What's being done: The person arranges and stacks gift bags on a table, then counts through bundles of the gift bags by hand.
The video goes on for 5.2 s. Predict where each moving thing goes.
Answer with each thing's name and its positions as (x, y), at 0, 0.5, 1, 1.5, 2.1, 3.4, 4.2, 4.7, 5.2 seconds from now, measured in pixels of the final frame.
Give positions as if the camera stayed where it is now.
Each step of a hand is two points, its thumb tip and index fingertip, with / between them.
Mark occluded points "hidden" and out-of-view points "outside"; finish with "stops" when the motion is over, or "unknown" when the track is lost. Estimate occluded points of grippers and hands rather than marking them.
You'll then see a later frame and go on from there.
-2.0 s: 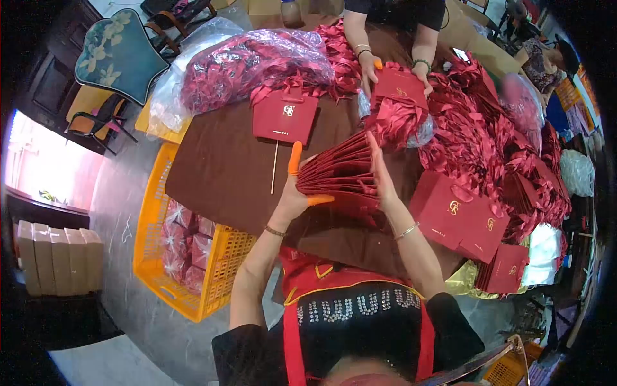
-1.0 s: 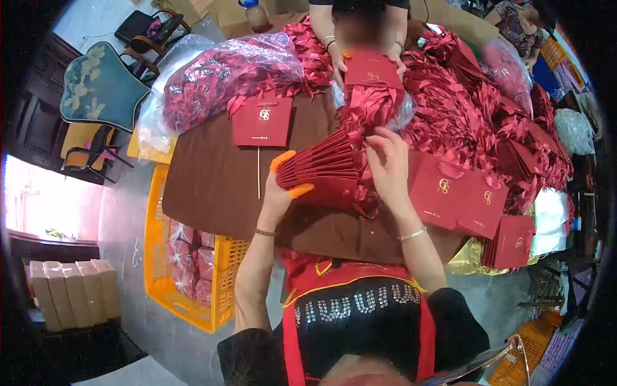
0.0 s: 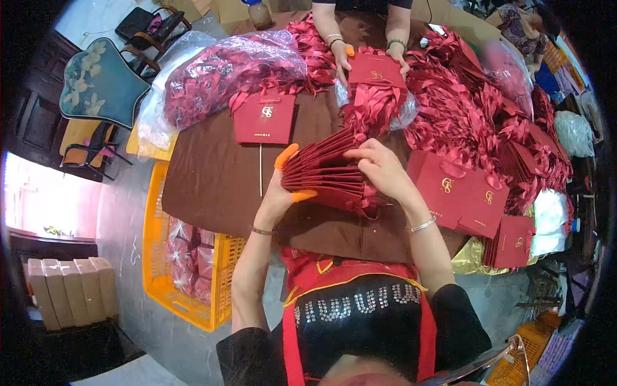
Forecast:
bundle of red gift bags: (328, 172) (329, 172) (331, 170) (334, 174) (331, 185) (325, 172) (333, 174) (334, 175) (330, 179)
left hand: (316, 195)/(296, 146) (318, 193)/(303, 149) (318, 187)/(305, 149) (317, 188)/(307, 152) (322, 195)/(294, 149) (312, 191)/(305, 176) (316, 184)/(313, 154) (317, 185)/(314, 157) (317, 187)/(315, 161)
right hand: (361, 162)/(353, 156) (365, 160)/(364, 162) (372, 146)/(377, 126) (381, 145)/(381, 135) (344, 226)/(362, 157) (331, 179)/(333, 161) (344, 185)/(348, 155) (347, 184)/(349, 162) (337, 193)/(333, 149)

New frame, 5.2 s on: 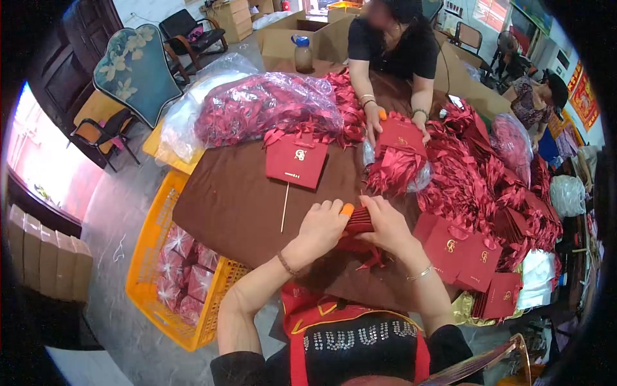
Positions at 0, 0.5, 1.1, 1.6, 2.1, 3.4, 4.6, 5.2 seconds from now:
bundle of red gift bags: (357, 227) (362, 230) (364, 234) (359, 226) (338, 231) stops
small stack of red gift bags: (296, 161) (296, 161) (296, 161) (296, 161) (296, 161) (342, 190) (341, 202) (332, 197)
left hand: (342, 232)/(346, 209) (348, 240)/(353, 202) (348, 235)/(350, 225) (343, 229)/(345, 217) (304, 162)/(280, 149) (319, 194)/(329, 167) (338, 209)/(336, 194) (326, 218)/(298, 176)
right hand: (361, 239)/(364, 201) (368, 235)/(367, 214) (363, 244)/(370, 221) (365, 235)/(368, 209) (364, 232)/(364, 216) (365, 233)/(358, 212) (368, 235)/(359, 218) (368, 234)/(356, 217)

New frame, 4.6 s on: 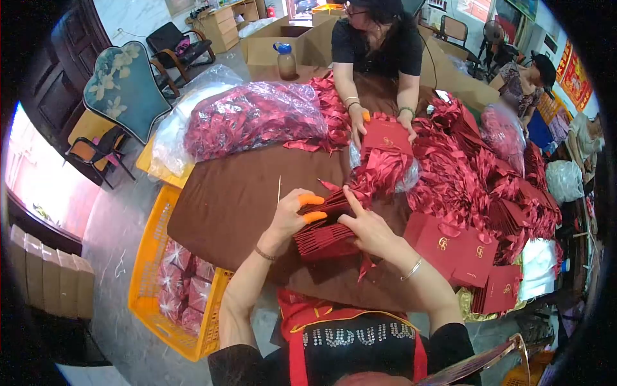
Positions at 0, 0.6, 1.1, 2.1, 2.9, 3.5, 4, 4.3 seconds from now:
bundle of red gift bags: (326, 241) (327, 240) (325, 237) (322, 232) (327, 228) (328, 223) (331, 233) (333, 233)
small stack of red gift bags: (326, 208) (317, 203) (321, 202) (316, 217) hidden hidden hidden hidden
left hand: (323, 215)/(320, 200) (312, 224)/(283, 185) (318, 215)/(311, 184) (285, 233)/(290, 189) (322, 252)/(293, 204) (320, 241)/(292, 206) (271, 225)/(280, 202) (289, 222)/(292, 210)
right hand: (356, 239)/(345, 223) (355, 238)/(342, 222) (357, 237)/(344, 222) (350, 235)/(336, 205) (348, 245)/(343, 190) (344, 237)/(351, 191) (350, 242)/(351, 206) (353, 243)/(349, 211)

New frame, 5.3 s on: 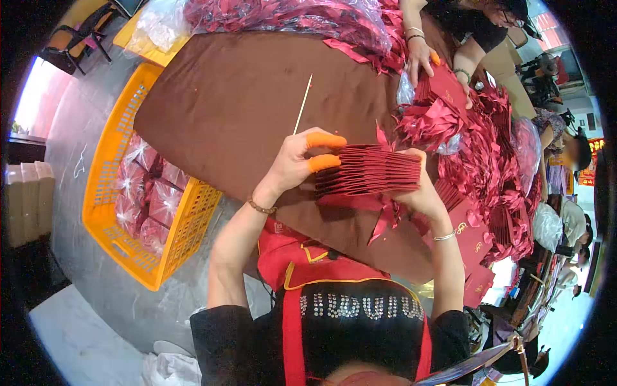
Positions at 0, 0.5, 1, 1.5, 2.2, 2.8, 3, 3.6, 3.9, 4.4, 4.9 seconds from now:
bundle of red gift bags: (368, 174) (368, 174) (367, 172) (367, 170) (372, 169) (369, 159) (366, 160) (388, 172) (389, 174) (386, 176) (393, 177)
left hand: (334, 162)/(340, 145) (336, 172)/(341, 148) (336, 168)/(337, 142) (340, 179)/(338, 144) (352, 199)/(339, 133) (360, 189)/(342, 127) (359, 173)/(337, 134) (363, 178)/(375, 145) (367, 177)/(388, 135) (365, 176)/(383, 144) (370, 182)/(387, 146)
right hand: (386, 193)/(404, 153) (386, 194)/(404, 151) (386, 195)/(399, 153) (388, 197)/(395, 158) (386, 192)/(404, 149) (376, 186)/(395, 142) (376, 180)/(395, 150) (396, 190)/(400, 155) (404, 152)/(395, 137) (420, 146)/(402, 121) (463, 146)/(429, 115)

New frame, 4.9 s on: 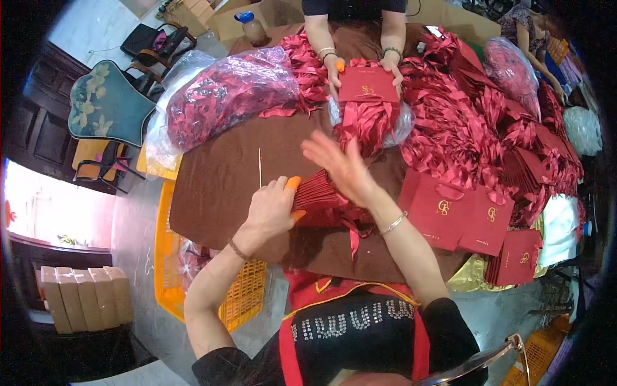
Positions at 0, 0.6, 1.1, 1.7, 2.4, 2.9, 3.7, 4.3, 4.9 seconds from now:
bundle of red gift bags: (319, 200) (316, 200) (311, 182) (296, 185) (312, 230) (311, 212) (305, 213) (312, 212) (326, 169)
left hand: (300, 213)/(296, 180) (296, 207)/(293, 178) (286, 194)/(280, 169) (278, 203)/(262, 167) (271, 218)/(276, 204) (290, 219)/(274, 191) (278, 218)/(264, 198) (289, 222)/(281, 198) (307, 178)/(300, 158)
right hand: (350, 138)/(310, 136) (337, 182)/(329, 167) (317, 227)/(312, 217) (324, 197)/(309, 182) (349, 198)/(338, 186) (328, 211)/(319, 193) (335, 213)/(325, 207) (334, 206)/(327, 205) (274, 255)/(265, 233)

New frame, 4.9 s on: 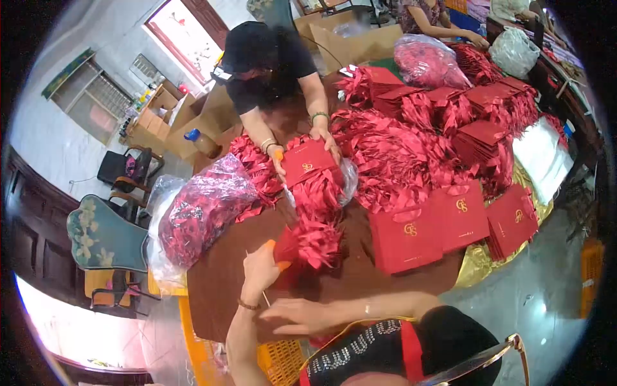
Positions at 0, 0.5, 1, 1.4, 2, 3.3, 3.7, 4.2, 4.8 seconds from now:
bundle of red gift bags: (297, 249) (300, 264) (290, 255) (291, 258) (277, 267) (284, 269) (282, 270) (284, 266) (280, 264)
left hand: (285, 261)/(273, 249) (288, 265)/(283, 251) (287, 265)/(277, 254) (291, 268)/(277, 251) (289, 291)/(246, 262) (282, 282)/(260, 265) (278, 284)/(257, 264) (289, 275)/(270, 263) (285, 274)/(270, 260)
right hand: (276, 329)/(264, 315) (264, 255)/(266, 234) (289, 272)/(283, 219) (298, 270)/(289, 240) (295, 266)/(289, 239) (300, 272)/(295, 251) (298, 272)/(293, 249) (295, 270)/(292, 245) (292, 270)/(290, 246)

